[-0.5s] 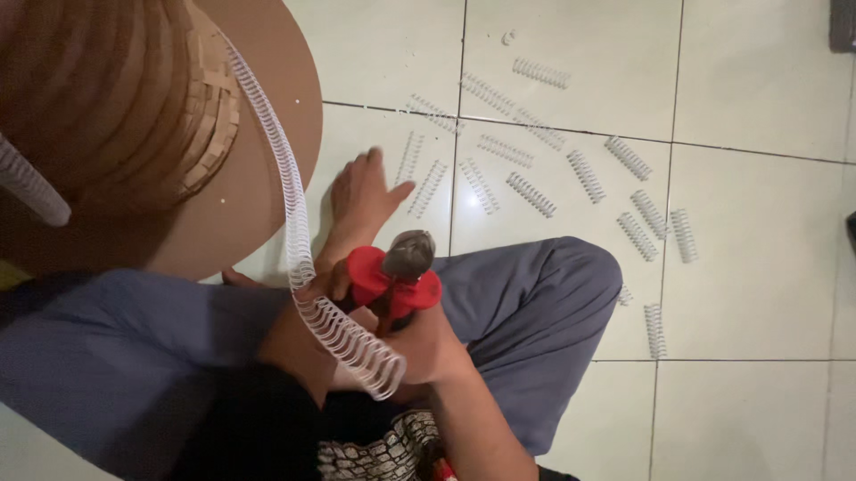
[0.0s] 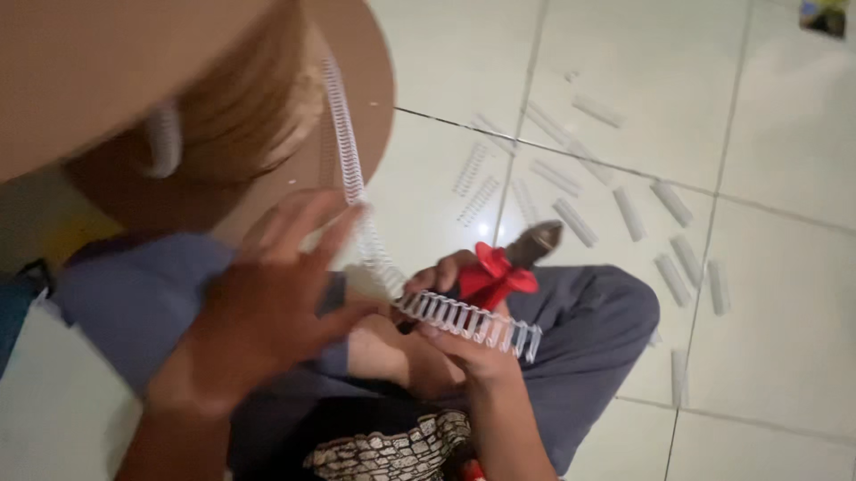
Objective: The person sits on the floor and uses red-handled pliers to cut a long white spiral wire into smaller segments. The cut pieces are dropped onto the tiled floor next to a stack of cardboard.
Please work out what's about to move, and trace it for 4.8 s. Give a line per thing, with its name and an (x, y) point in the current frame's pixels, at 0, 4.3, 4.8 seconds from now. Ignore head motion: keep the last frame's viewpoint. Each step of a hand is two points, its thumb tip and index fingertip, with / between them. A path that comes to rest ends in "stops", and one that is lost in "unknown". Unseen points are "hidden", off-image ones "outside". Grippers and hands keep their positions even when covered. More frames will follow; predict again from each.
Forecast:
red-handled pliers: (500, 273) (702, 339) (700, 352)
long white spiral wire: (388, 274) (422, 346) (431, 315)
left hand: (381, 309)/(365, 230) (458, 376)/(472, 326) (437, 338)/(470, 286)
right hand: (426, 337)/(446, 291) (604, 397)/(610, 344) (616, 383)/(621, 339)

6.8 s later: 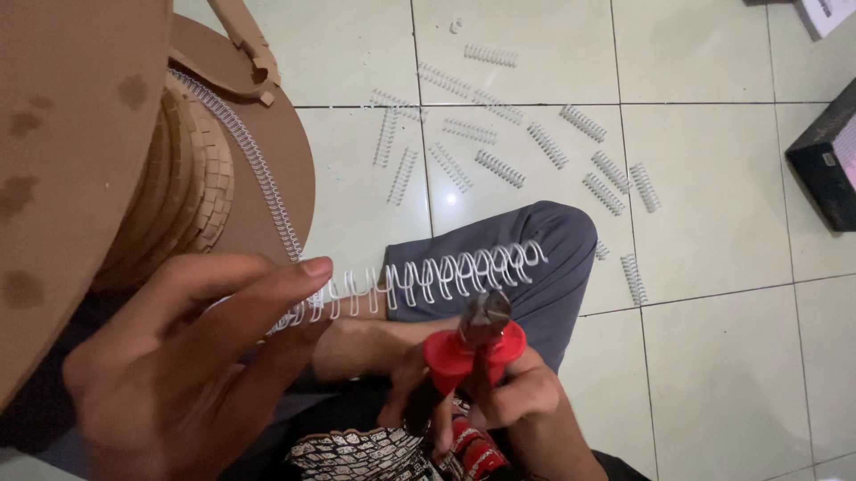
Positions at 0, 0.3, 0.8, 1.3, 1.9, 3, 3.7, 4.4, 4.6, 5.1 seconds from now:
red-handled pliers: (473, 353) (464, 365) (454, 370) (450, 367) (432, 357) (410, 342) (409, 328) (404, 320) (409, 319) (502, 341)
long white spiral wire: (310, 297) (317, 299) (320, 304) (322, 303) (328, 305) (260, 304) (258, 311) (222, 244) (249, 238) (308, 267)
left hand: (320, 320)/(309, 294) (321, 312)/(329, 284) (333, 310)/(339, 275) (339, 304)/(340, 270) (359, 313)/(351, 274) (338, 296)/(339, 257) (366, 321)/(334, 264) (350, 308)/(347, 255) (361, 294)/(358, 248) (325, 258)/(321, 245)
right hand: (478, 431)/(417, 418) (468, 439)/(407, 436) (457, 444)/(386, 424) (456, 444)/(369, 390) (439, 435)/(356, 348) (407, 428)/(387, 412) (395, 398)/(394, 384) (349, 368)/(379, 356) (355, 379)/(394, 372) (518, 379)/(512, 337)

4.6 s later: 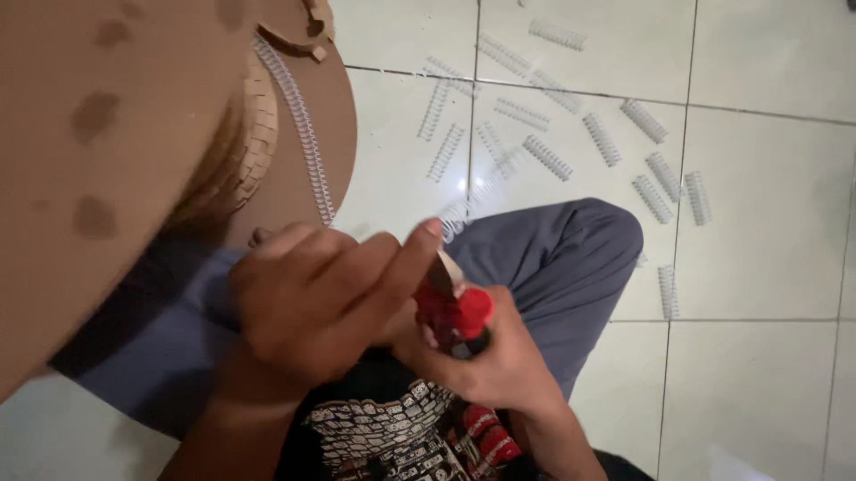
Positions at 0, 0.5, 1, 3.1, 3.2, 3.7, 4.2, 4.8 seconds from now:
red-handled pliers: (456, 307) (530, 337) (526, 321) (526, 321) (526, 321) (526, 321) hidden hidden
long white spiral wire: (325, 207) (367, 242) (425, 281) (378, 254) (380, 255) (450, 298) (457, 272) (462, 260)
short white spiral segment: hidden (438, 203) (499, 258) (437, 14) stops
short white spiral segment: (433, 111) (433, 111) (433, 111) (417, 95) (421, 102) stops
left hand: (431, 281)/(433, 232) (384, 234)/(383, 220) (439, 293)/(454, 280) (411, 385)/(412, 352) (404, 373)/(411, 334) (526, 395)/(498, 206) (472, 309)/(465, 258) (465, 292)/(485, 235)
right hand: (399, 361)/(440, 360) (543, 378)/(543, 335) (486, 329)/(527, 241) (431, 104)/(425, 100) (416, 138)/(408, 123) (452, 325)/(447, 298) (518, 309)/(545, 268) (509, 312)/(515, 233)

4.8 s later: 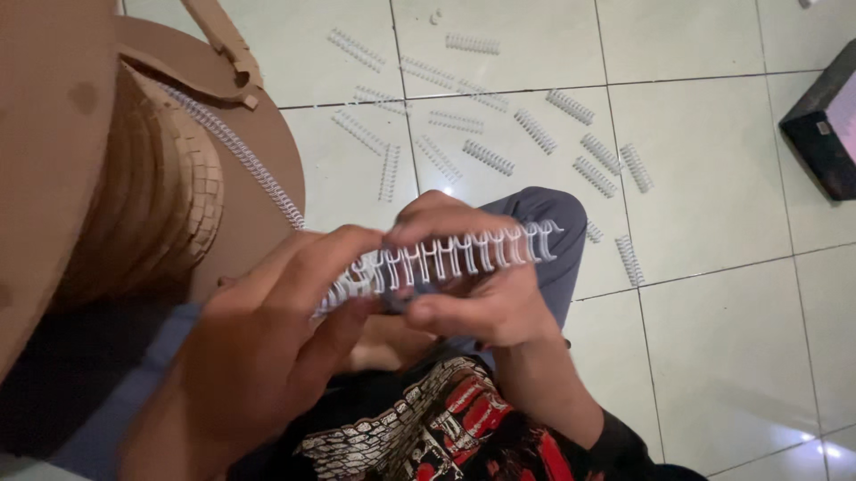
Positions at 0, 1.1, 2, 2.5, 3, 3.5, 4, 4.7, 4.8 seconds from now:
red-handled pliers: hidden (520, 335) (469, 305) (433, 329) (415, 338) (395, 350) (381, 360) (389, 359) (384, 354)
long white spiral wire: (358, 278) (275, 266) (298, 281) (286, 299) (277, 308) (278, 306) (235, 313) (160, 271) (155, 273)
left hand: (366, 307)/(379, 251) (302, 286)/(301, 237) (320, 298)/(316, 253) (318, 311)/(307, 264) (291, 325)/(298, 276) (305, 325)/(294, 274) (317, 303)/(308, 262) (310, 287)/(298, 259) (307, 283)/(296, 257)
right hand: (411, 317)/(404, 244) (560, 371)/(538, 350) (483, 378)/(471, 361) (460, 403)/(445, 384) (447, 414)/(432, 395) (435, 421)/(421, 402) (431, 430)/(416, 415) (435, 433)/(404, 410) (428, 417)/(401, 408)

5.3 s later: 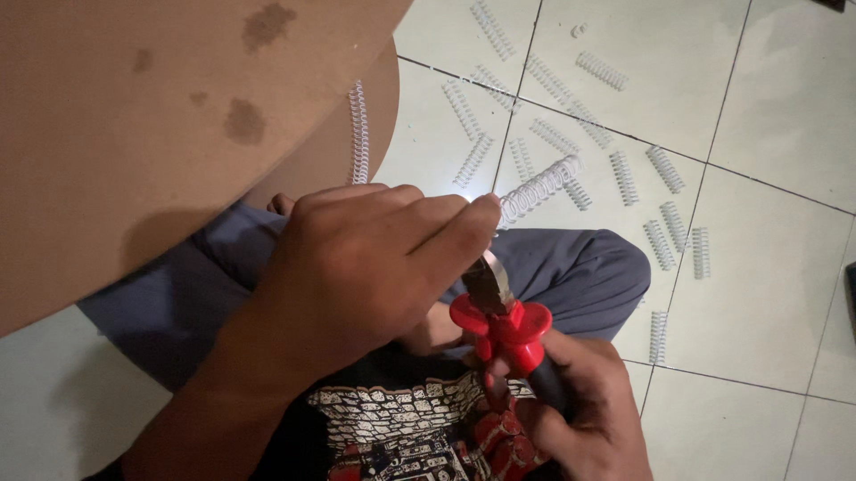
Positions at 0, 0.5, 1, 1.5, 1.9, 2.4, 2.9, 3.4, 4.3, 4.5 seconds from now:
red-handled pliers: (504, 325) (507, 322) (501, 317) (502, 317) (495, 316) (492, 315) (497, 314) (499, 313) (500, 305) (503, 301)
long white spiral wire: (361, 174) (366, 170) (364, 171) (367, 169) (365, 169) (368, 167) (391, 161) (404, 160) (449, 159) (459, 153)
short white spiral segment: hidden hidden hidden hidden hidden hidden hidden hidden (585, 176) (559, 188)
left hand: (465, 227)/(485, 224) (471, 214)/(490, 218) (475, 220)/(483, 216) (478, 223)/(487, 220) (447, 256)/(474, 222) (467, 268)/(483, 221) (533, 347)/(481, 222) (534, 325)/(491, 226) (562, 290)/(531, 222) (534, 224)/(535, 211)
right hand: (532, 421)/(496, 394) (533, 410)/(491, 367) (532, 412)/(492, 364) (526, 417)/(473, 343) (529, 414)/(474, 329) (529, 423)/(484, 331) (540, 418)/(474, 334) (543, 411)/(480, 334) (449, 362)/(491, 355) (466, 359)/(494, 352)

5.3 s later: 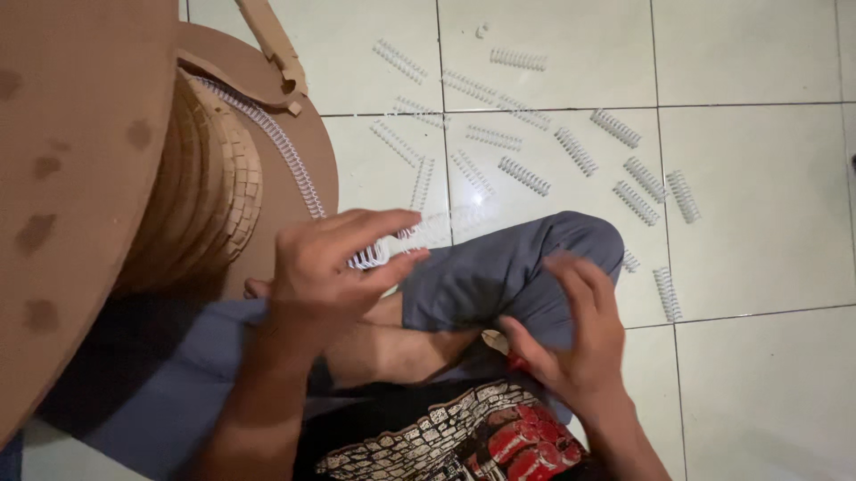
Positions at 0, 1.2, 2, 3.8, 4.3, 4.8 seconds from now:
long white spiral wire: (358, 254) (329, 239) (331, 200) (319, 257) (314, 281) (270, 341)
large cardboard spool: (147, 180) (147, 180) (147, 180) (147, 180) outside outside
short white spiral segment: (448, 223) (529, 89) (540, 92) stops
left hand: (426, 261)/(415, 234) (381, 276)/(363, 245) (394, 248)/(391, 210) unknown
right hand: (502, 327)/(544, 272) (526, 112)/(536, 96) (538, 98)/(543, 93) (494, 281)/(496, 263) (473, 333)/(477, 314) (536, 399)/(538, 369)

